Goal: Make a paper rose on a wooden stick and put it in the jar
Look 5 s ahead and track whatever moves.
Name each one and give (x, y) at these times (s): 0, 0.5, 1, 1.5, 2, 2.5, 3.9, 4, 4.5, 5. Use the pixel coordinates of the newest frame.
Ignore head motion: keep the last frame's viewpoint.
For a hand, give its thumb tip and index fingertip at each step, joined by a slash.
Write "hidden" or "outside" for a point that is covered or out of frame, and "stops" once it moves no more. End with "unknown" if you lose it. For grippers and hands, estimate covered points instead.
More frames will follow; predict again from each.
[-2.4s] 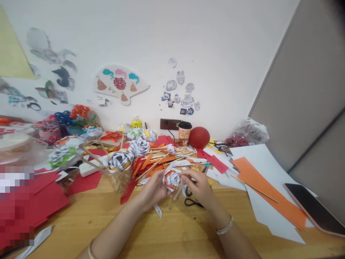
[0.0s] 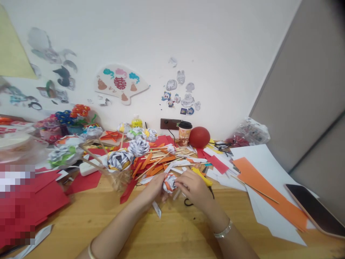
white and orange paper rose: (170, 183) (170, 186) (170, 184) (170, 184) (168, 179) (171, 176) (171, 185) (170, 185) (170, 181) (170, 182)
left hand: (170, 174)/(173, 185) (168, 177)/(170, 183) (167, 176)/(170, 181) (167, 174)/(169, 180) (166, 172)/(167, 175) (168, 168)/(173, 164) (171, 176)/(177, 177) (170, 175)/(175, 176) (170, 170)/(174, 170) (169, 171)/(175, 170)
right hand: (176, 183)/(175, 185) (175, 183)/(176, 185) (176, 183)/(177, 187) (176, 182)/(177, 187) (175, 185)/(170, 182) (184, 175)/(180, 171) (175, 183)/(175, 181) (176, 181)/(175, 179) (177, 179)/(177, 180) (177, 181)/(175, 180)

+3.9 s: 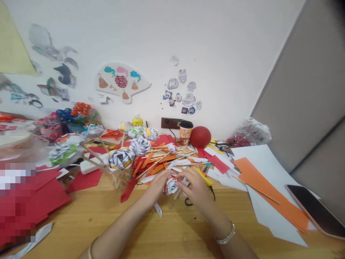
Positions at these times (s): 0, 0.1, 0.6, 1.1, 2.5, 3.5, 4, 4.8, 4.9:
left hand: (172, 175)/(178, 176) (171, 175)/(176, 176) (171, 170)/(175, 170) (170, 171)/(176, 169) (170, 170)/(173, 169) (172, 176)/(174, 172) (173, 176)/(175, 169) (172, 174)/(172, 172) (172, 173)/(173, 172)
right hand: (176, 183)/(176, 181) (177, 181)/(176, 179) (178, 178)/(178, 180) (178, 181)/(176, 180) (181, 178)/(178, 174) (181, 174)/(179, 176) (183, 173)/(178, 173) (181, 175)/(176, 175) (180, 175)/(177, 174)

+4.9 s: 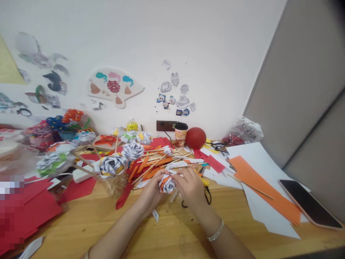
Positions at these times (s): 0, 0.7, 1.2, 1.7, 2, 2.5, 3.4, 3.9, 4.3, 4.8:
left hand: (167, 176)/(168, 175) (161, 173)/(161, 170) (163, 177)/(169, 172) (164, 177)/(168, 172) (164, 177)/(168, 172) (165, 182)/(168, 173) (165, 182)/(168, 173) (162, 170)/(167, 167) (163, 173)/(170, 169) (165, 173)/(170, 180)
right hand: (175, 178)/(173, 177) (177, 177)/(176, 178) (178, 177)/(174, 177) (177, 177)/(175, 180) (176, 179)/(172, 178) (177, 178)/(175, 180) (176, 178)/(172, 179) (174, 179)/(174, 178) (174, 184)/(171, 184) (173, 188)/(169, 189)

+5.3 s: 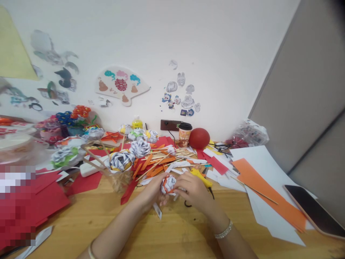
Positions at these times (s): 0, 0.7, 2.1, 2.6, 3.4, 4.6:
white and orange paper rose: (168, 185) (168, 184) (170, 180) (171, 180) (171, 180) (173, 175)
left hand: (170, 173)/(177, 178) (169, 174)/(176, 178) (172, 172)/(176, 171) (173, 172)/(176, 171) (171, 172)/(173, 171) (173, 174)/(174, 168)
right hand: (174, 189)/(173, 190) (175, 187)/(172, 190) (173, 189)/(171, 190) (174, 186)/(174, 188) (173, 186)/(173, 187) (178, 179)/(176, 182)

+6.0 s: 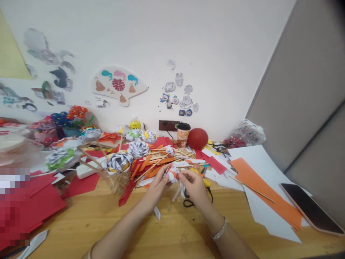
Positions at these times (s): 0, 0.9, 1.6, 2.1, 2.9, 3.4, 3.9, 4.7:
left hand: (169, 173)/(172, 166) (172, 178)/(173, 167) stops

